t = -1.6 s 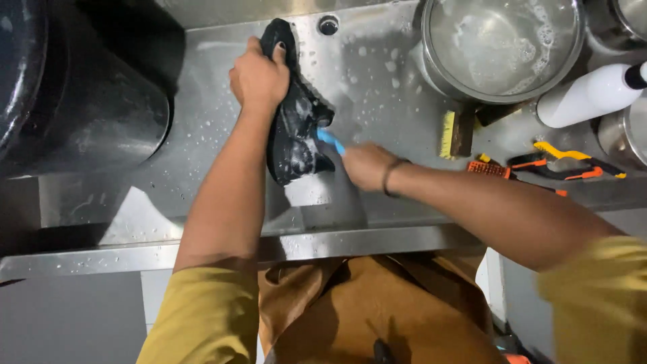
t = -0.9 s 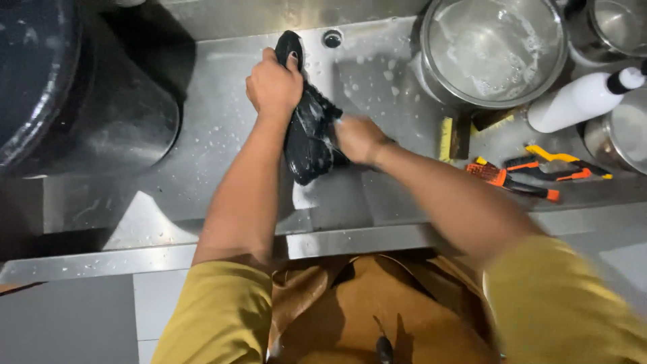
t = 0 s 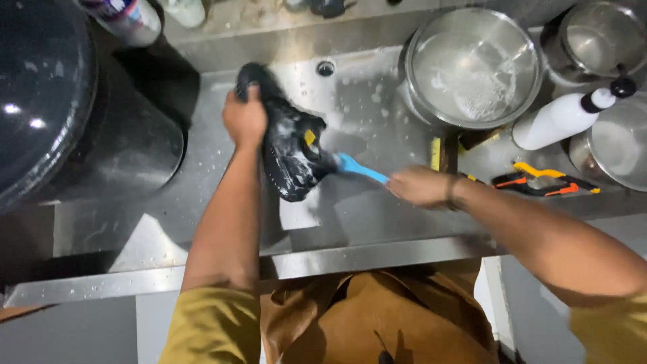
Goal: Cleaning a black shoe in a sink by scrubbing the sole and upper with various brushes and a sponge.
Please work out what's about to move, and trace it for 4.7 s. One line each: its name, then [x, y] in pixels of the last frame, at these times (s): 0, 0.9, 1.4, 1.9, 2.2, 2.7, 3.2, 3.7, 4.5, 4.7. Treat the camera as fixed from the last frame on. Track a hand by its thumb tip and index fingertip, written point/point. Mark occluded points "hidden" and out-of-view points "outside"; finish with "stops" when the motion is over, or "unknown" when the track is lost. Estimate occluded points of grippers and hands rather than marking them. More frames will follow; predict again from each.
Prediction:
black shoe: [286, 133] [344, 115] [347, 98] [346, 98] [338, 110] [339, 113] [332, 114] stops
blue long-handled brush: [376, 176] [405, 193] stops
left hand: [251, 86]/[244, 92] [336, 96]/[335, 79] [343, 69]/[334, 85] [342, 76]/[335, 77] [338, 80]/[339, 69] [340, 86]/[342, 76] [283, 109]/[272, 119] [280, 103]/[275, 111] [266, 110]/[269, 114] [282, 96]/[274, 114]
right hand: [386, 185]/[401, 196] [445, 36]/[443, 37] [460, 21]/[466, 39] [461, 32]/[459, 32] [428, 32]/[416, 38] [416, 36]/[405, 43] [429, 35]/[415, 39] [432, 31]/[421, 35] [438, 49]/[422, 59] [448, 52]/[439, 49]

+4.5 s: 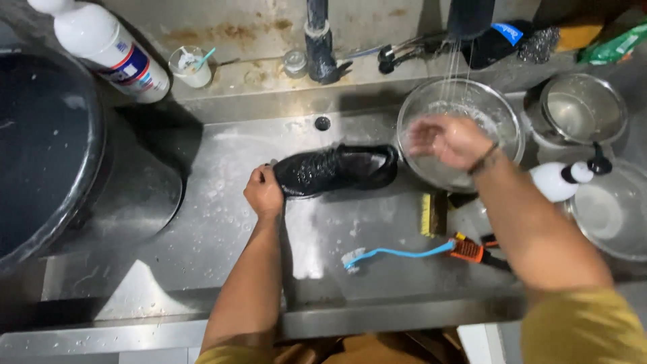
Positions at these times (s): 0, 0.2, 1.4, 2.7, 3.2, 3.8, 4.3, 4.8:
black shoe: [332, 170] [332, 173] [316, 183] [296, 149] [321, 141] [269, 139] outside outside
left hand: [267, 165]/[270, 167] [282, 155]/[274, 168] [252, 182]/[256, 196] [248, 30]/[212, 71] [222, 77]/[231, 106] [127, 89]/[161, 110] outside outside
right hand: [428, 119]/[414, 126] [438, 122]/[430, 118] [410, 137]/[401, 135] [352, 157]/[333, 159] [376, 125]/[364, 130] [234, 4]/outside outside/[8, 5] [16, 73]/[25, 80]

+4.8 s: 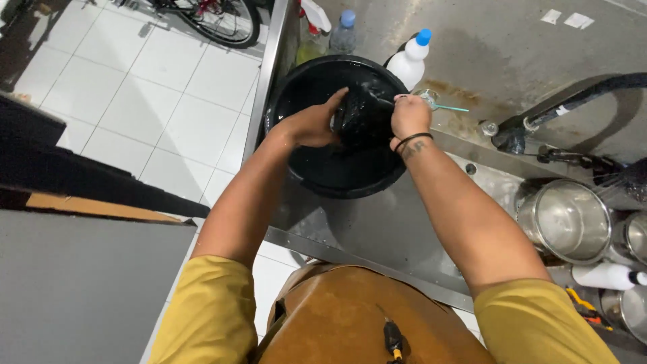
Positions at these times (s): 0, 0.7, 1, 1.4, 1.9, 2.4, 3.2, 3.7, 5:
black shoe: [362, 116] [362, 125] [351, 133] [355, 132] [363, 129] [367, 124] [399, 115] [382, 96] [507, 112]
left hand: [338, 140]/[348, 90] [335, 146]/[353, 100] [326, 147]/[338, 107] [327, 147]/[343, 108] [335, 138]/[350, 106] [343, 136]/[357, 90] [359, 141]/[398, 77] [388, 138]/[449, 104] [466, 103]/[466, 99]
right hand: [402, 100]/[393, 100] [384, 111]/[384, 118] [361, 113]/[361, 119] [361, 120]/[364, 114] [378, 112]/[375, 112] [388, 108]/[383, 110] [436, 109]/[424, 112] [412, 169]/[463, 113] [468, 178]/[500, 148]

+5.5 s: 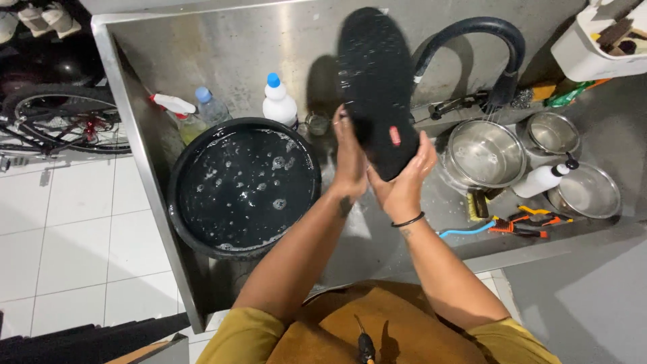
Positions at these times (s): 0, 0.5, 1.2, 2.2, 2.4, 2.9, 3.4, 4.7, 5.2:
black shoe: [377, 93] [420, 118] [501, 124] [491, 131] [494, 129] [493, 128] [494, 130] [475, 138] [473, 136]
left hand: [342, 111]/[337, 104] [396, 137]/[388, 126] [488, 118]/[468, 106] [491, 115]/[446, 115] [499, 113]/[450, 111] [498, 122]/[453, 108] [495, 107]/[459, 109] [464, 108]/[449, 118] [463, 107]/[451, 116]
right hand: [364, 170]/[422, 134] [431, 181]/[460, 138] [500, 172]/[526, 142] [513, 167]/[525, 133] [517, 165]/[529, 133] [510, 167]/[525, 137] [508, 168]/[528, 136] [493, 132]/[490, 127] [500, 125]/[495, 124]

